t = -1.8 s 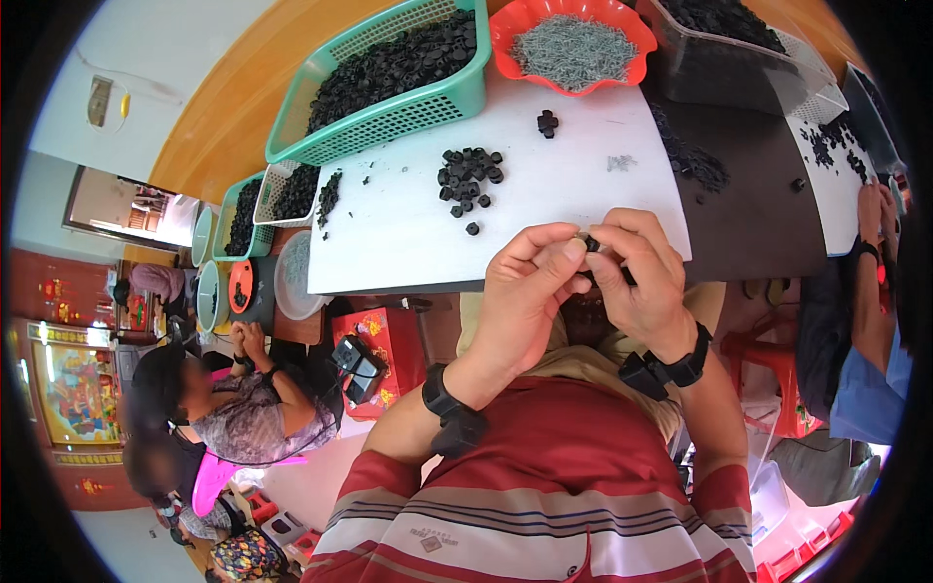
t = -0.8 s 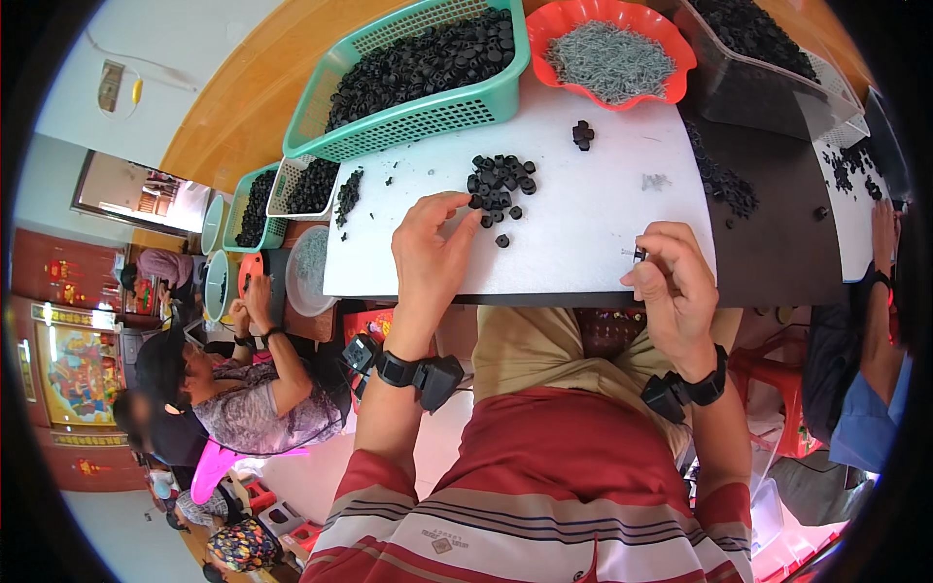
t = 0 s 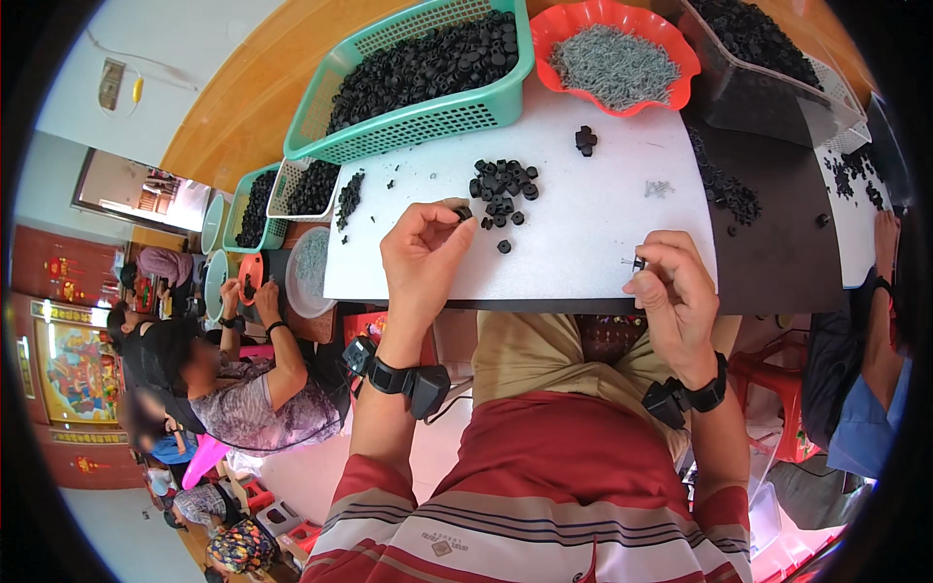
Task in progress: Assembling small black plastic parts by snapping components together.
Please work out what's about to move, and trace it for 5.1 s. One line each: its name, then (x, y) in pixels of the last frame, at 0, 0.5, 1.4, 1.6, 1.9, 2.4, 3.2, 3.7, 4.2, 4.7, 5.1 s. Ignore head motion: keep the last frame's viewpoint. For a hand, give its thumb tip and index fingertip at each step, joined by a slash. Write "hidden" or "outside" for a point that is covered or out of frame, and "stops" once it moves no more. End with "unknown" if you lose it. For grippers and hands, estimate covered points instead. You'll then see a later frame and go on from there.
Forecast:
small black plastic base with metal pins: (639, 264) (624, 254) (602, 259) (609, 263) (611, 273) (607, 279) (598, 283) (600, 284) (603, 288) (612, 295) (609, 314)
small black plastic cap: (462, 214) (530, 255) (586, 280) (582, 279) (581, 277) (578, 273) (590, 280) (593, 282) (598, 286) (608, 293) (605, 314)
left hand: (470, 224)/(461, 216) (538, 271)/(529, 244) (578, 294)/(574, 270) (576, 292)/(567, 268) (568, 287)/(569, 262) (553, 271)/(569, 249) (568, 280)/(581, 258) (574, 282)/(588, 265) (582, 289)/(593, 269) (593, 296)/(604, 280) (589, 310)/(588, 293)
right hand: (635, 275)/(638, 253) (620, 268)/(625, 241) (598, 269)/(603, 245) (606, 274)/(608, 250) (611, 283)/(615, 259) (607, 289)/(612, 267) (601, 295)/(611, 275) (602, 297)/(613, 273) (615, 295)/(614, 275) (611, 305)/(620, 289) (606, 331)/(598, 293)

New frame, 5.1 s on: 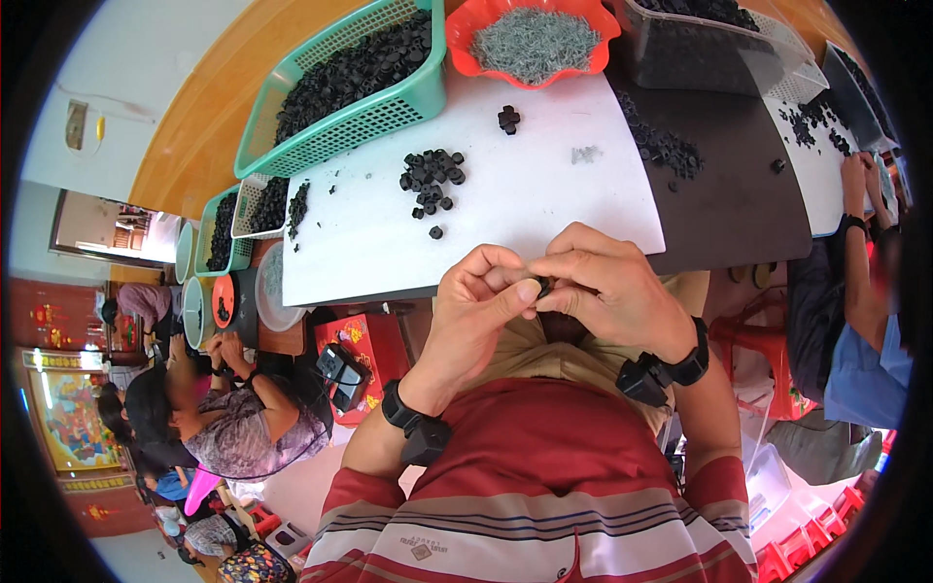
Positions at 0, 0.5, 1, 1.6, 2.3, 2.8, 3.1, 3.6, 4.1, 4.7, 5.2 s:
small black plastic base with metal pins: (545, 286) (545, 310) (530, 306) (506, 256) (504, 188) hidden hidden hidden hidden hidden hidden
small black plastic cap: (541, 286) (540, 310) (526, 306) (502, 257) (501, 189) hidden hidden hidden hidden hidden hidden
small black plastic base: hidden hidden hidden hidden hidden hidden hidden hidden hidden (438, 210) (416, 214)
left hand: (524, 284)/(523, 267) (529, 306)/(519, 283) (514, 310)/(505, 293) (409, 239)/(405, 236) (413, 214)/(409, 215) (416, 213)/(413, 213) (411, 209)/(408, 210) (414, 212)/(409, 212) (421, 212)/(414, 210) (429, 221)/(427, 207) (412, 220)/(415, 207)
right hand: (546, 303)/(528, 265) (535, 331)/(529, 303) (526, 330)/(518, 300) (499, 276)/(500, 249) (499, 211)/(497, 182) (403, 53)/(399, 29) (462, 115)/(456, 102) (476, 193)/(468, 184) (475, 184)/(461, 188) (523, 182)/(509, 173) (621, 170)/(612, 154)

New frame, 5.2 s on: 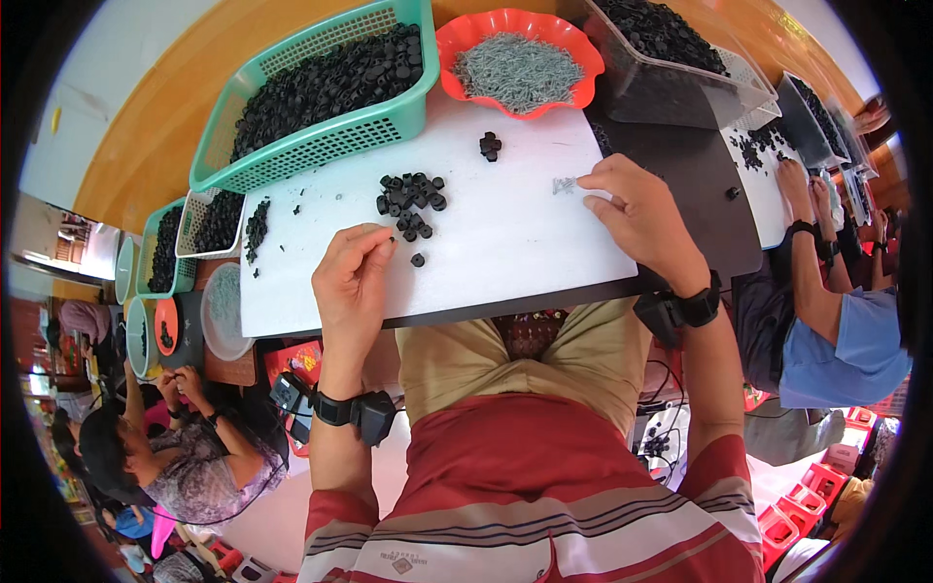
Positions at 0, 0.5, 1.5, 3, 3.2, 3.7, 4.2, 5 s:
small black plastic base: (391, 240) (373, 248) (373, 249) (464, 269) (484, 274) (503, 279) (503, 264) (513, 276)
thin metal pin: hidden hidden hidden hidden hidden (568, 190) (551, 227) (517, 265)
left hand: (386, 247)/(390, 232) (385, 252)/(374, 238) (383, 252)/(375, 236) (472, 279)/(470, 252) (488, 285)/(487, 257) (507, 294)/(507, 265) (496, 275)/(501, 252) (499, 284)/(506, 262)
right hand: (595, 200)/(588, 185) (581, 189)/(572, 181) (584, 192)/(577, 179) (588, 195)/(579, 184) (584, 196)/(574, 187) (587, 195)/(583, 194) (569, 231)/(565, 223) (538, 272)/(531, 262)

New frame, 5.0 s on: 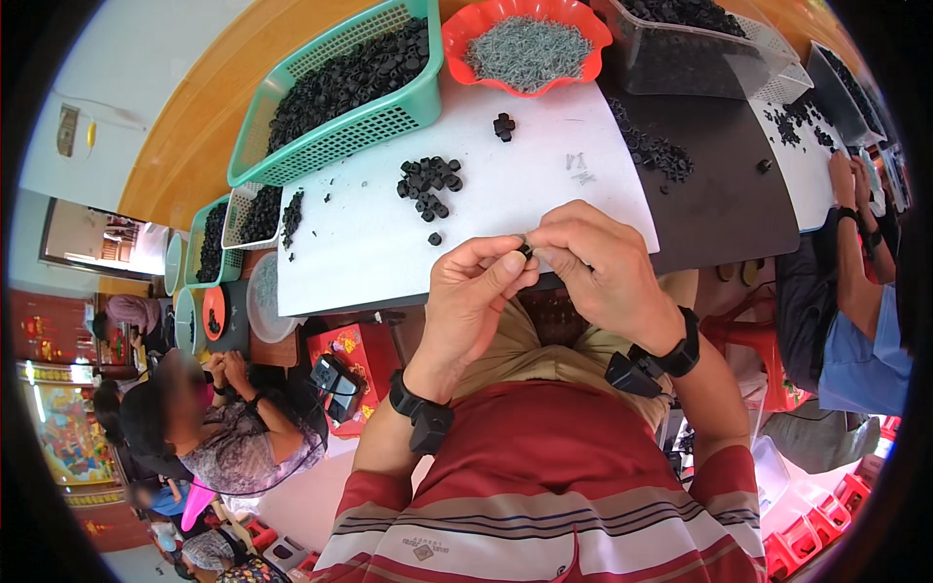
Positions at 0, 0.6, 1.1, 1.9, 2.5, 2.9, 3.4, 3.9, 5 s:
small black plastic base: (525, 252) (534, 259) (538, 265) (526, 255) (531, 257) (533, 252) (533, 258) (536, 254) (548, 240)
left hand: (510, 260)/(518, 239) (521, 267)/(520, 251) (520, 262)/(523, 241) (502, 250)/(521, 233) (508, 251)/(521, 240) (510, 252)/(524, 237) (509, 258)/(520, 242) (515, 262)/(520, 243) (406, 204)/(401, 189)
right hand: (547, 247)/(538, 237) (546, 276)/(535, 249) (540, 279)/(518, 246) (534, 264)/(536, 248) (536, 265)/(533, 243) (534, 263)/(536, 237) (536, 265)/(536, 245) (534, 268)/(542, 246) (542, 254)/(552, 232)

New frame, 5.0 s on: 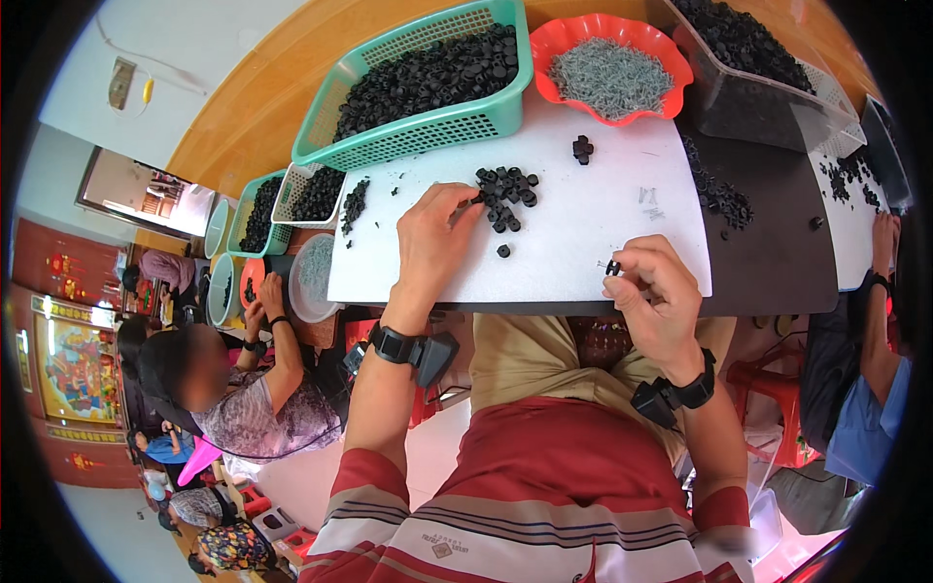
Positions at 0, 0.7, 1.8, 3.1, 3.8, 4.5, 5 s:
small black plastic base: (612, 268) (612, 269) (611, 269) (555, 284) (567, 285) (571, 291) (580, 301)
small black plastic cap: (477, 198) (470, 214) (491, 242) (543, 278) (556, 280) (563, 286) (574, 296)
left hand: (475, 210)/(471, 194) (468, 227)/(466, 208) (477, 251)/(480, 229) (526, 288)/(528, 262) (538, 291)/(540, 269) (550, 298)/(551, 277) (560, 309)/(564, 287)
right hand: (605, 281)/(617, 262) (607, 284)/(617, 264) (605, 285)/(616, 264) (552, 299)/(563, 277) (567, 296)/(574, 273) (573, 303)/(577, 281) (582, 309)/(591, 294)

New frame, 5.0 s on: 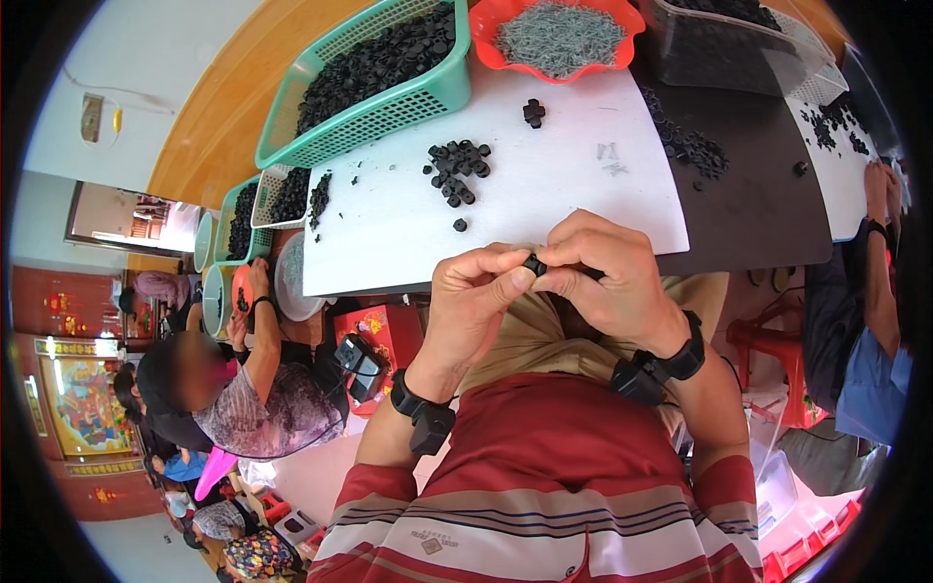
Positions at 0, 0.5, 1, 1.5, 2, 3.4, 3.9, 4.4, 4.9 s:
small black plastic base: (539, 268) (555, 276) (544, 291) (545, 275) (566, 230) stops
small black plastic cap: (532, 264) (550, 276) (539, 291) (540, 275) (562, 230) (567, 229) stops
left hand: (520, 279)/(520, 255) (538, 286)/(538, 270) (533, 298)/(520, 279) (513, 285)/(499, 262) (437, 224)/(431, 218) (455, 218)/(448, 215) stops
right hand: (543, 277)/(549, 260) (552, 290)/(550, 267) (541, 309)/(535, 281) (540, 286)/(544, 265) (557, 242)/(566, 224) (559, 244)/(569, 226) stops

